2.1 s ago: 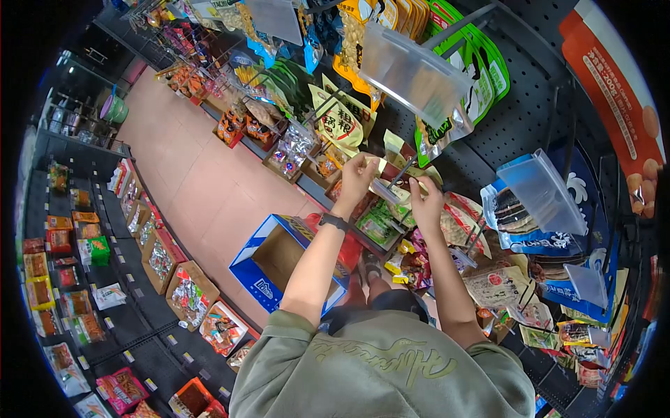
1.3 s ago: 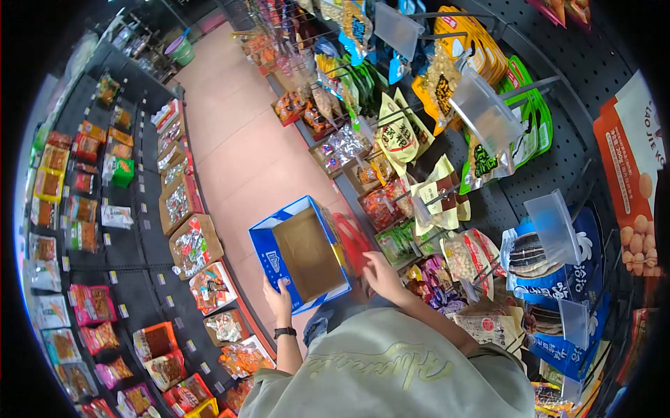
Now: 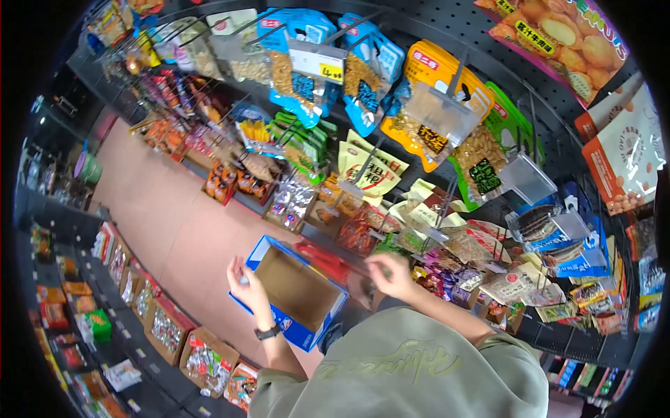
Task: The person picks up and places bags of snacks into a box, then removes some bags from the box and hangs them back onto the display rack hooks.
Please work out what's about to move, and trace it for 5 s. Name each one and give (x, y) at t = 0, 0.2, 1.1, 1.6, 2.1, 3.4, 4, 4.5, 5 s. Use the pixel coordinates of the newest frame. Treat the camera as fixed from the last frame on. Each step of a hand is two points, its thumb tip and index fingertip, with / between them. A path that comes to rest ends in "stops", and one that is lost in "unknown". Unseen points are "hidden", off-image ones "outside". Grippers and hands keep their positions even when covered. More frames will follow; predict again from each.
green peanut bag: (484, 162) (484, 162) (476, 172) (474, 184) (454, 188) hidden (315, 284) stops
left hand: (244, 266)/(237, 258) (365, 206)/(367, 194) (458, 196)/(454, 187) (456, 220)/(452, 203) (434, 224)/(425, 202) (301, 272)/(323, 265) (296, 270)/(293, 267) (429, 207)/(426, 195) (472, 188)/(467, 172)
right hand: (372, 266)/(369, 261) (475, 228)/(489, 226) (508, 192)/(507, 187) (507, 212)/(506, 207) (487, 214)/(490, 203) (321, 282)/(320, 270) (397, 238)/(388, 240) (507, 183)/(518, 181) (510, 184)/(515, 184)

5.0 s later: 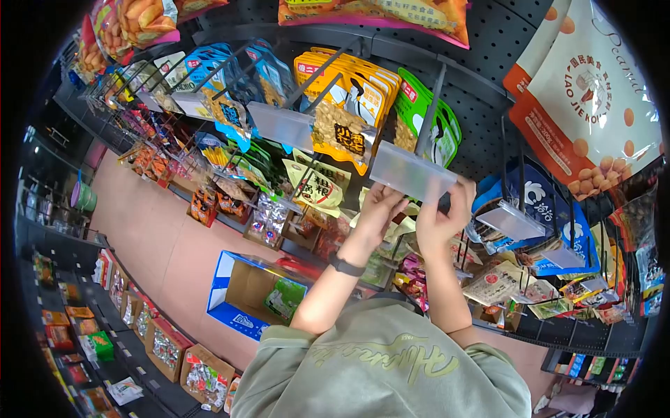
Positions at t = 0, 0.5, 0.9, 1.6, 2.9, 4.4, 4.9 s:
green peanut bag: (421, 131) (414, 178) (369, 226) (246, 292) (277, 278) hidden hidden
left hand: (402, 189)/(399, 173) (400, 221)/(389, 189) (356, 233)/(358, 202) (252, 304)/(241, 298) (277, 304)/(274, 312) (361, 198)/(370, 177) (400, 166)/(397, 123)
right hand: (431, 179)/(437, 179) (422, 222)/(429, 223) (388, 255)/(393, 256) (254, 291)/(253, 287) (293, 297)/(289, 278) (412, 216)/(451, 198) (422, 161)/(429, 152)

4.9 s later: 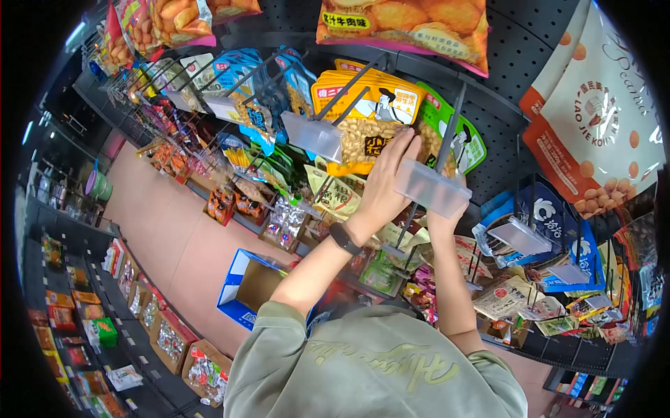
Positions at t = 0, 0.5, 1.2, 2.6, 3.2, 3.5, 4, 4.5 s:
green peanut bag: (445, 141) (446, 165) (430, 206) (270, 293) (285, 292) (283, 291) (284, 283) (289, 288)
left hand: (419, 179)/(419, 138) (427, 179)/(401, 130) (412, 209)/(393, 168) (269, 301)/(254, 291) (284, 297)/(297, 290) (278, 294)/(292, 291) (284, 288)/(303, 286) (273, 216)/(263, 206)
right hand: (440, 175)/(447, 166) (454, 201)/(452, 195) (442, 240)/(445, 228) (282, 292)/(281, 288) (298, 303)/(297, 297) (296, 302)/(296, 297) (292, 303)/(295, 297) (360, 206)/(370, 193)

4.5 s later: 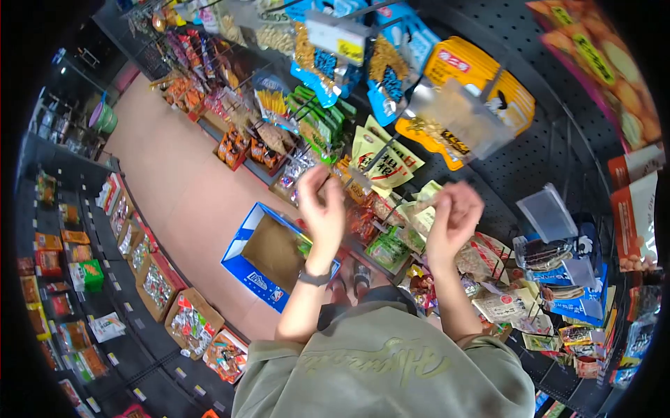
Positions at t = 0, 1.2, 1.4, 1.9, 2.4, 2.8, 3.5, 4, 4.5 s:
yellow peanut bag: (459, 110) (445, 140) (446, 141) (434, 146) (302, 198) (259, 238) (280, 231) (286, 229) hidden
left hand: (332, 181)/(322, 167) (455, 191)/(404, 98) (450, 191)/(399, 95) (407, 178)/(382, 107) (266, 209)/(255, 175) (252, 243)/(233, 235) (264, 226)/(281, 224) (287, 226)/(278, 227) (291, 196)/(284, 189)
right hand: (445, 197)/(460, 187) (487, 179)/(486, 178) (486, 180)/(487, 180) (473, 184)/(479, 181) (327, 225)/(328, 216) (272, 239)/(275, 240) (284, 246)/(287, 230) (301, 255)/(296, 242) (393, 237)/(402, 229)

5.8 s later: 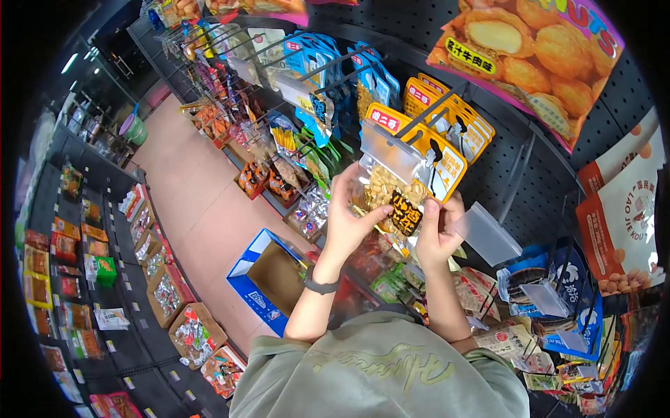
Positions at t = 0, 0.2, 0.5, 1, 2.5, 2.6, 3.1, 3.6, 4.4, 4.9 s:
yellow peanut bag: (408, 172) (397, 182) (367, 188) (266, 263) hidden hidden (285, 262) stops
yellow peanut bag: (445, 123) (445, 123) (445, 123) (445, 123) (445, 123) (445, 123) (445, 123) (441, 133) (404, 172) (339, 197)
left hand: (388, 209)/(357, 164) (380, 215)/(346, 172) (358, 219)/(325, 180) (265, 280)/(240, 259) (256, 241)/(257, 235) (269, 225)/(269, 216) (443, 188)/(418, 141) (450, 176)/(413, 111) (440, 220)/(368, 156) (362, 232)/(293, 187)
right hand: (428, 201)/(428, 198) (418, 216)/(419, 209) (386, 216)/(388, 211) (272, 266)/(280, 266) (309, 255)/(303, 255) (332, 254)/(325, 253) (453, 186)/(463, 179) (454, 170)/(460, 168) (436, 213)/(440, 206) (364, 219)/(365, 211)

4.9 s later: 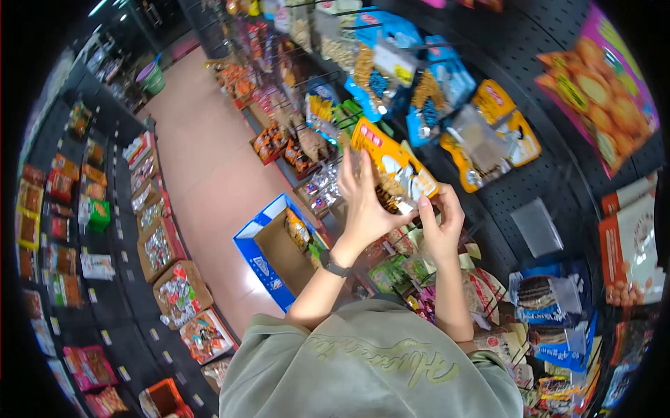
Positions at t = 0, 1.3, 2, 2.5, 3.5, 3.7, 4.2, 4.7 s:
yellow peanut bag: (392, 172) (290, 227) (300, 230) stops
yellow peanut bag: (490, 138) (490, 138) (490, 138) (492, 140) (472, 156) (462, 163) (444, 165) (425, 165)
left hand: (411, 210)/(362, 149) (311, 250)/(296, 237) (291, 209)/(286, 200) (456, 164)/(441, 157) (439, 173)/(442, 161) (426, 184)/(428, 170) (403, 192)/(402, 172) (386, 198)/(384, 177)
right hand: (422, 196)/(424, 190) (288, 232)/(290, 223) (384, 236)/(383, 230) (493, 180)/(507, 178) (502, 160)/(507, 157) (504, 162)/(508, 158) (496, 177)/(496, 179) (484, 194)/(486, 189)

